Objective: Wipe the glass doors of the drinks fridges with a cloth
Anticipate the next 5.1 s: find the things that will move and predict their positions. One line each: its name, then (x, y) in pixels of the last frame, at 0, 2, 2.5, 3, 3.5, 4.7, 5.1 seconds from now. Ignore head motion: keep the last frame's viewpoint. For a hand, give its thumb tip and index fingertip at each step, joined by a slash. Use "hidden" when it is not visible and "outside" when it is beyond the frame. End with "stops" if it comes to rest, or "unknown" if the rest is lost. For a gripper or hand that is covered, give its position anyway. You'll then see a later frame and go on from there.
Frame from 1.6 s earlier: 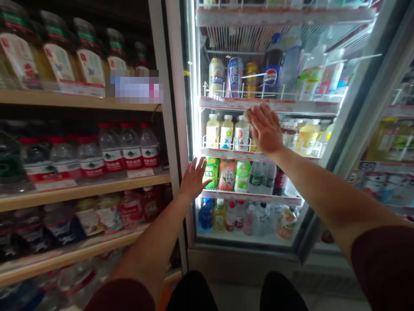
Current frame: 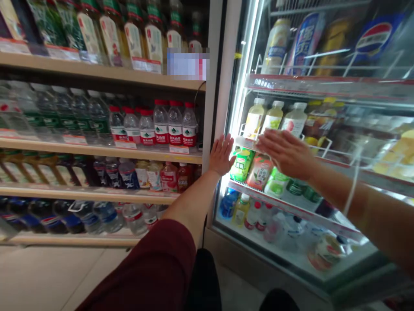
small beige cloth: (264, 143) (242, 168) (239, 171) (246, 180) (247, 171) (245, 144) (248, 135)
left hand: (236, 155)/(232, 139) (242, 173)/(245, 161) (237, 177)/(247, 171) (242, 183)/(256, 182) (246, 183)/(254, 172) (256, 161)/(260, 145) (256, 152)/(260, 135)
right hand: (269, 152)/(255, 141) (316, 142)/(315, 119) (313, 144)/(317, 121) (313, 144)/(315, 120) stops

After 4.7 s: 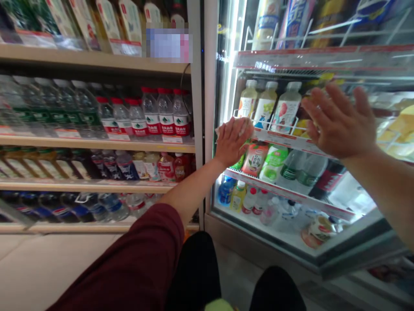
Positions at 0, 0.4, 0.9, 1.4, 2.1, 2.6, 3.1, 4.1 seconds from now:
small beige cloth: (237, 130) (238, 120) (241, 127) (231, 126) (254, 170) (258, 166) (265, 174) (234, 140)
left hand: (248, 147)/(252, 131) (247, 138)/(250, 120) (249, 144)/(255, 126) (240, 142)/(242, 124) (250, 175)/(261, 169) (253, 171)/(266, 165) (257, 181)/(272, 178) (237, 156)/(243, 144)

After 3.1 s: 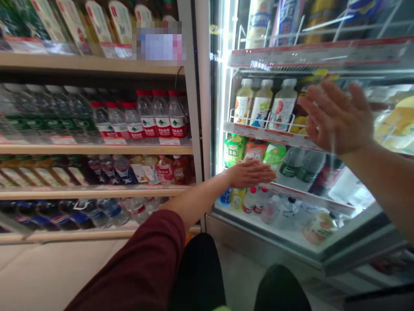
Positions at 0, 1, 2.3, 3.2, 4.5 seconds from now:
small beige cloth: (264, 173) (231, 140) (247, 178) (277, 173) (273, 136)
left hand: (256, 180)/(271, 176) (235, 156)/(241, 143) (244, 183)/(255, 178) (269, 179)/(281, 171) (270, 158)/(287, 146)

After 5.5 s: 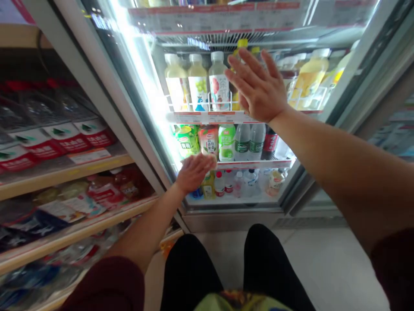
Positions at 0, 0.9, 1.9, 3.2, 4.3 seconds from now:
small beige cloth: (207, 162) (235, 145) (187, 164) (171, 126) (216, 96)
left hand: (200, 168)/(213, 162) (230, 159)/(243, 152) (199, 174)/(190, 160) (182, 147)/(173, 126) (218, 110)/(203, 84)
right hand: (241, 95)/(222, 73) (239, 96)/(221, 73) (239, 92)/(227, 76) (240, 98)/(224, 74) (231, 98)/(220, 74)

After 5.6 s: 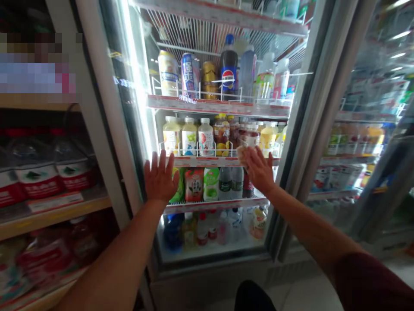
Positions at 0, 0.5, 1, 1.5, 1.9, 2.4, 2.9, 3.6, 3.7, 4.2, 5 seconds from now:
small beige cloth: (245, 155) (276, 141) (277, 101) (242, 93) (210, 94) (158, 93) (167, 101) (193, 99) (202, 97) (198, 121) (209, 125)
right hand: (249, 165)/(244, 152) (271, 156)/(275, 140) (274, 120)/(279, 102) (243, 111)/(242, 91) (215, 116)/(206, 95) (166, 117)/(152, 104) (180, 118)/(162, 111) (204, 118)/(186, 103) (208, 117)/(192, 100) (213, 126)/(198, 114) (224, 130)/(208, 118)

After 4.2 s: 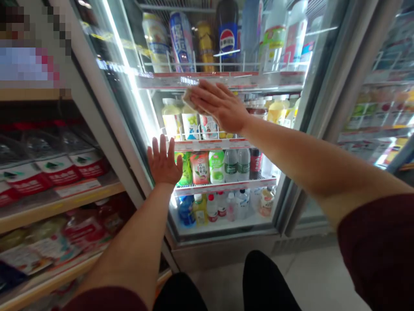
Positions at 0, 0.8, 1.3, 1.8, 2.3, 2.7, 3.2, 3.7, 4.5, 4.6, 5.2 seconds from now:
small beige cloth: (193, 98) (206, 102) (231, 54) (243, 52) (181, 113) (200, 121) (228, 132) (241, 121) (235, 131) (233, 132) (206, 111)
left hand: (182, 155)/(172, 138) (182, 156)/(173, 138) (181, 156)/(173, 138) (181, 156)/(173, 139) (182, 154)/(168, 133) (209, 138)/(211, 119) (232, 136)/(239, 119) (241, 129)/(254, 117) (239, 136)/(248, 121) (237, 137)/(246, 124) (212, 127)/(220, 110)
right hand: (210, 103)/(193, 90) (223, 106)/(204, 94) (234, 83)/(221, 65) (242, 77)/(236, 51) (195, 132)/(174, 109) (248, 109)/(235, 87) (264, 115)/(257, 93) stops

